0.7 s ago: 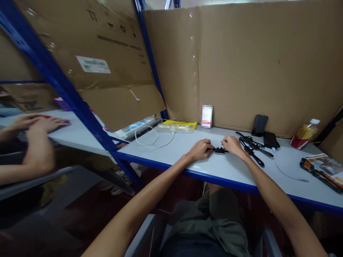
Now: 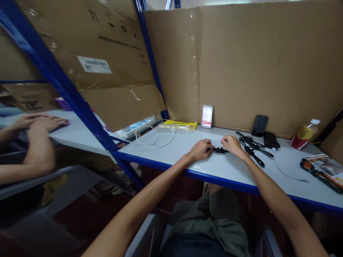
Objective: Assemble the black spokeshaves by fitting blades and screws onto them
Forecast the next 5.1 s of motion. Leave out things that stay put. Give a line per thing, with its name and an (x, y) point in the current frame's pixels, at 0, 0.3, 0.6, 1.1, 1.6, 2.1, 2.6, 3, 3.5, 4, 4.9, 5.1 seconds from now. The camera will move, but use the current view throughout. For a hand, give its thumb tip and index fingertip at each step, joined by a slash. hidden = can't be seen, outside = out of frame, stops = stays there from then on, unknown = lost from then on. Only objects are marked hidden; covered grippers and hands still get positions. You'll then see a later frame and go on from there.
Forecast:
right hand: (223, 141)/(221, 145) (221, 142)/(219, 146) (219, 141)/(217, 145) (219, 141)/(217, 145) (220, 141)/(219, 145) (221, 141)/(219, 143) (229, 152)/(222, 147) (228, 154)/(222, 150) (228, 153)/(223, 150) (228, 154)/(224, 152) (218, 147)/(222, 148) (219, 147)/(221, 148)

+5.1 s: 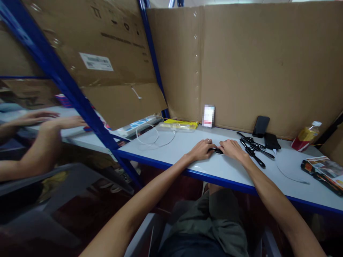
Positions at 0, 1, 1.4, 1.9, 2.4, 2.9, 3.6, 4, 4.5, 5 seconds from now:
black spokeshave: (219, 151) (218, 150) (221, 150) (221, 150) (222, 151) (243, 151) (241, 150) (224, 141) (226, 139) (227, 140)
black spokeshave: (250, 141) (250, 141) (250, 141) (250, 140) (250, 138) (252, 130) (252, 126) (250, 124) (249, 123) (234, 135)
black spokeshave: (251, 152) (251, 152) (251, 152) (251, 152) (251, 152) (251, 152) (247, 148) (228, 139) (229, 137) (226, 138)
black spokeshave: (257, 147) (257, 147) (257, 147) (257, 147) (257, 147) (257, 147) (252, 147) (232, 137) (233, 135) (226, 134)
left hand: (213, 151)/(217, 149) (213, 151)/(217, 149) (213, 151)/(217, 149) (212, 151)/(217, 149) (213, 151)/(217, 150) (242, 154)/(246, 146) (251, 150)/(253, 149) (232, 138)/(233, 135) (233, 137)/(234, 134) (207, 129)/(210, 128)
right hand: (219, 147)/(222, 149) (220, 147)/(221, 149) (252, 137)/(253, 138) (251, 143)/(252, 143) (250, 142)/(249, 142) (254, 135)/(254, 133) (252, 131)/(253, 130) (248, 129)/(250, 130) (249, 128)/(250, 131) (237, 140)/(239, 140)

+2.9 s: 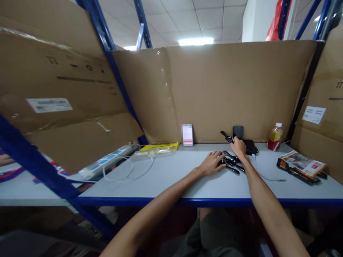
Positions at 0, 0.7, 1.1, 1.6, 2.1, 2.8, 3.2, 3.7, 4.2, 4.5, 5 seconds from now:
black spokeshave: (223, 162) (222, 161) (206, 155) (208, 152) (209, 153) (205, 160) (203, 161) (204, 162) (203, 163) stops
black spokeshave: (229, 139) (228, 135) (225, 134) (224, 133) (213, 147) stops
black spokeshave: (231, 161) (229, 158) (211, 152) (212, 150) (209, 151) (209, 151) hidden hidden hidden hidden hidden
black spokeshave: (235, 158) (232, 155) (213, 149) (214, 147) (207, 147) hidden hidden hidden hidden hidden hidden
left hand: (225, 164)/(228, 155) (233, 158)/(236, 157) (214, 150)/(216, 147) (216, 148)/(217, 145) (188, 147)/(192, 145) (202, 155)/(201, 160) (201, 156)/(200, 160) stops
right hand: (233, 143)/(233, 141) (230, 139)/(232, 138) (226, 139)/(228, 139) (226, 138)/(228, 140) (218, 152)/(220, 151) (214, 162)/(212, 161) (204, 160)/(204, 158) (204, 160)/(204, 158) (203, 161)/(204, 160) stops

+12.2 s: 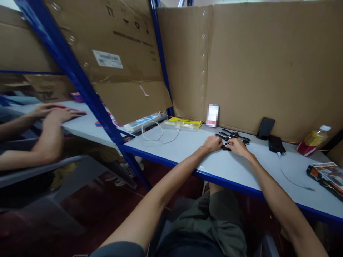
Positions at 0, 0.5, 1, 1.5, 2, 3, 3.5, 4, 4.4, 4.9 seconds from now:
left hand: (221, 143)/(219, 146) (221, 143)/(220, 145) (222, 143)/(220, 146) (221, 143)/(220, 146) (222, 143)/(220, 145) (221, 143)/(220, 145) (221, 143)/(220, 145) (223, 141)/(223, 141) (231, 151)/(236, 149) (228, 149)/(229, 147)
right hand: (225, 146)/(226, 145) (229, 140)/(229, 139) (239, 140)/(239, 141) (243, 140)/(242, 139) (233, 142)/(232, 141) (234, 140)/(233, 140) (239, 142)/(238, 143) (236, 138)/(233, 138) (239, 143)/(236, 140) (243, 144)/(239, 142)

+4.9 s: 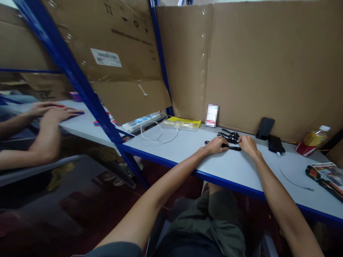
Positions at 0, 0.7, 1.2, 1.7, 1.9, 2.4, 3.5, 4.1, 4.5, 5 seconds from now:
black spokeshave: (223, 146) (202, 136) stops
black spokeshave: (232, 141) (235, 143) (228, 147) (225, 148) stops
left hand: (227, 148)/(229, 147) (207, 136)/(209, 134) (221, 139)/(220, 142) (223, 143)/(221, 146) (222, 142)/(219, 146) (221, 143)/(219, 145) stops
right hand: (242, 144)/(239, 142) (244, 147)/(242, 145) (229, 143)/(232, 143) (227, 146)/(228, 146) (227, 146)/(227, 145) (229, 147)/(226, 145) (229, 147)/(225, 146) (227, 146)/(226, 146) (226, 145)/(228, 148) (224, 146)/(224, 146)

